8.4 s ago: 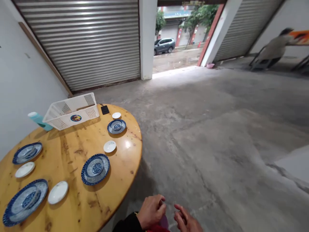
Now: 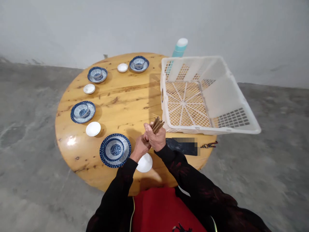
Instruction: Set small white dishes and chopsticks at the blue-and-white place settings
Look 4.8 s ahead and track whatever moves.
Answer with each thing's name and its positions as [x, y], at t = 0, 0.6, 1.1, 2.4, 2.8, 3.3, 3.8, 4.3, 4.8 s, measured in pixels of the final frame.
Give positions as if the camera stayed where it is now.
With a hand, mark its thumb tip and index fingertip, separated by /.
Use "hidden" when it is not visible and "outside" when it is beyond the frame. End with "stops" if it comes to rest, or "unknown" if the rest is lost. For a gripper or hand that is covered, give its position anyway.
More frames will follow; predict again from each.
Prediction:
bundle of wooden chopsticks: [154, 131] [146, 141] [136, 149] [124, 164] [129, 171] [131, 173] [112, 173] [94, 179] [93, 182]
pair of wooden chopsticks: hidden hidden hidden hidden hidden hidden [154, 161] [137, 185] [127, 186]
right hand: [143, 125]/[147, 135] [135, 131]/[142, 143] [136, 142]/[137, 135] [125, 155]/[133, 158] [139, 157]/[140, 157] [140, 161]/[143, 162] [160, 151]/[160, 152] [138, 183]/[136, 184] [125, 186]/[125, 191]

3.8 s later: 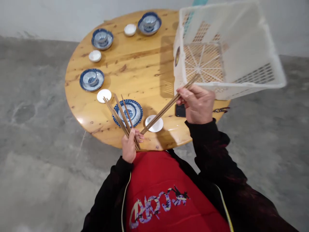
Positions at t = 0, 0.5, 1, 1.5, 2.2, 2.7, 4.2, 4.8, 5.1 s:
bundle of wooden chopsticks: [126, 126] [109, 133] [108, 136] [108, 135] [115, 135] [112, 137] stops
pair of wooden chopsticks: [169, 105] [155, 120] [143, 130] [147, 123] [154, 124] [153, 122] [152, 126] stops
left hand: [134, 128]/[138, 132] [119, 135]/[124, 137] [118, 139]/[123, 141] [118, 140]/[123, 141] [124, 142]/[128, 144] [122, 143]/[125, 146] stops
right hand: [176, 91]/[175, 96] [155, 118]/[153, 121] [140, 130]/[140, 135] [148, 119]/[150, 127] [154, 108]/[159, 109] [150, 107]/[154, 108] [156, 119]/[160, 121] [149, 125]/[155, 122] [150, 125]/[155, 123]

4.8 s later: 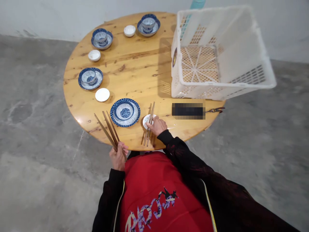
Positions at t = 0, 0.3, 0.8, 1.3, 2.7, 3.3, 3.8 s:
bundle of wooden chopsticks: [111, 133] [110, 133] [110, 134] [111, 135] [124, 149] [97, 159] [67, 165]
left hand: [121, 141]/[123, 144] [121, 141]/[123, 144] [121, 141]/[123, 145] [121, 142]/[123, 145] [133, 157]/[136, 161] [104, 169]/[112, 173] [73, 178]/[84, 181]
right hand: [147, 123]/[153, 121] [148, 123]/[153, 121] [148, 123]/[153, 121] [149, 123]/[153, 121] [137, 145]/[134, 143] [97, 157]/[101, 157] [61, 170]/[71, 165]

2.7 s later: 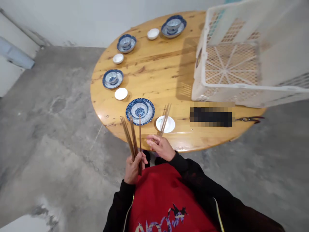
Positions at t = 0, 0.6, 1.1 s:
bundle of wooden chopsticks: [134, 143] [109, 147] [86, 148]
left hand: [141, 152]/[144, 156] [114, 157]/[121, 163] [89, 160]/[97, 165]
right hand: [146, 141]/[144, 140] [109, 145]/[113, 146] [81, 150]/[88, 149]

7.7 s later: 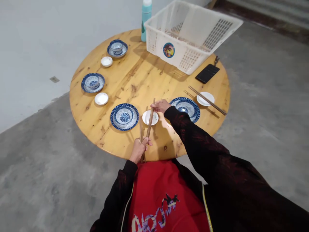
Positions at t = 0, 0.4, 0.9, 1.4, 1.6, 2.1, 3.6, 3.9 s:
bundle of wooden chopsticks: [142, 139] [145, 134] [146, 133] [138, 132] [133, 135] [135, 147] [61, 171] [54, 150]
left hand: [149, 137]/[151, 141] [152, 133]/[153, 137] [152, 132]/[153, 137] [144, 131]/[147, 137] [140, 135]/[142, 139] [142, 148]/[146, 154] [67, 171]/[86, 170] [59, 150]/[76, 153]
right hand: [149, 106]/[152, 107] [147, 105]/[149, 106] [146, 104]/[148, 106] [157, 109]/[155, 111] [159, 123]/[157, 124] [135, 143]/[133, 141] [50, 157]/[58, 156] [46, 137]/[56, 138]

